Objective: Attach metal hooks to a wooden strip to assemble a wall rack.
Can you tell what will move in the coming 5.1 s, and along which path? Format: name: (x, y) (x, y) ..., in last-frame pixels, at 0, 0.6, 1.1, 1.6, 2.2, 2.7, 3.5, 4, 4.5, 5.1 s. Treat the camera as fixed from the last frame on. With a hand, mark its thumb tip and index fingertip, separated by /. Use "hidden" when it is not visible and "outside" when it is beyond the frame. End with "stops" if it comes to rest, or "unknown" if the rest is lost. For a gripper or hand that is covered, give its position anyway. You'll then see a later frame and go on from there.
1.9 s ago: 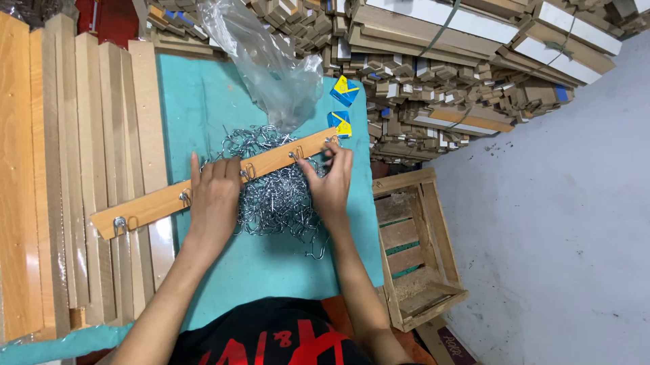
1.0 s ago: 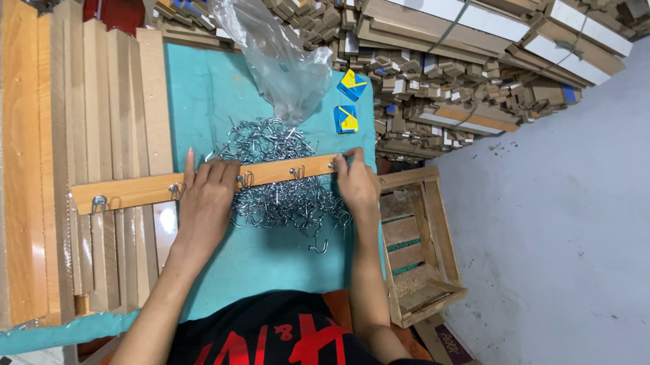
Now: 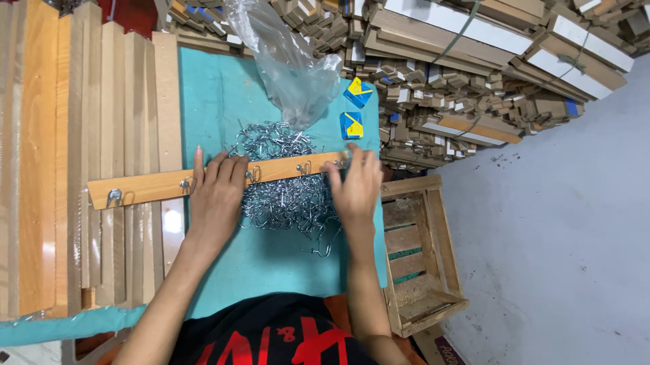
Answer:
wooden strip with metal hooks: (234, 176) (231, 178) (227, 178) (228, 180) (227, 158) (214, 172) (203, 179) (206, 180) (214, 188) (212, 189)
left hand: (241, 184)/(245, 159) (231, 185)/(238, 157) (177, 213)/(187, 176) (247, 179)/(250, 162) (245, 167)/(243, 139) (220, 179)/(230, 156) (208, 181)/(223, 164) (219, 184)/(226, 168) (258, 181)/(260, 171) (253, 183)/(256, 177)
right hand: (325, 162)/(346, 148) (166, 197)/(195, 177) (124, 209)/(159, 198) (100, 205)/(132, 204) (187, 202)/(194, 190) (350, 166)/(348, 164) (343, 168)/(343, 168) (323, 156)/(324, 157) (322, 161)/(323, 162) (318, 173)/(322, 169)

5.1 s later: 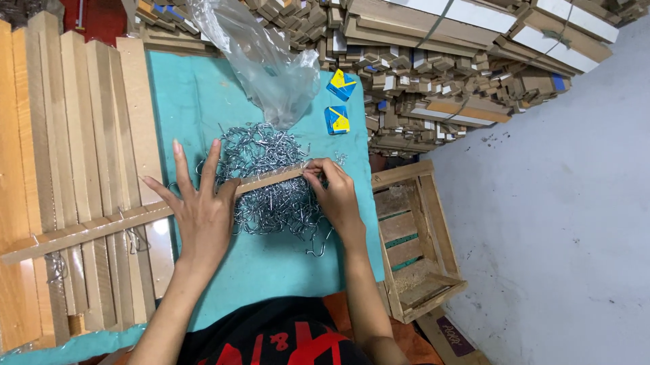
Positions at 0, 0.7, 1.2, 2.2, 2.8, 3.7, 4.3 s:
right hand: (303, 174)/(307, 170) (294, 175)/(295, 178) (285, 174)/(286, 172) (291, 176)/(286, 174) (288, 176)/(284, 171) (290, 174)/(291, 180) (292, 176)/(286, 176)

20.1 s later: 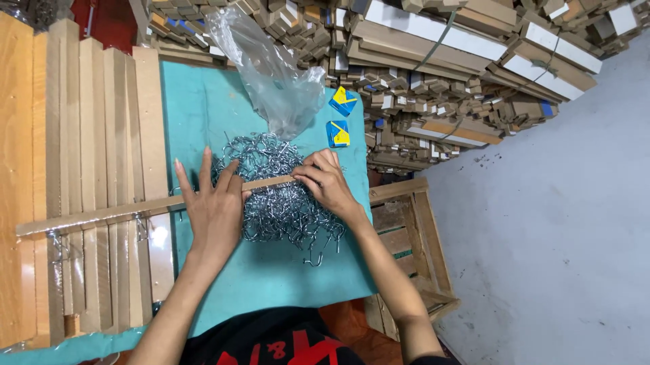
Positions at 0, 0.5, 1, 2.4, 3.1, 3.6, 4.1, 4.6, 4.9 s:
wooden strip with metal hooks: (196, 198) (197, 196) (196, 191) (199, 191) (219, 183) (245, 175) stops
left hand: (251, 191)/(240, 183) (250, 193)/(238, 183) (248, 186)/(230, 167) (209, 202)/(200, 178) (230, 190)/(224, 170) (255, 200)/(240, 173) (193, 214)/(173, 186) (193, 217)/(168, 186) (203, 215)/(175, 185)
right hand: (294, 176)/(292, 174) (292, 186)/(291, 172) (291, 185)/(296, 163) (271, 176)/(284, 191) (270, 176)/(265, 152) (287, 165)/(283, 148) (289, 170)/(283, 147) (331, 159)/(331, 166) (328, 178)/(326, 170)

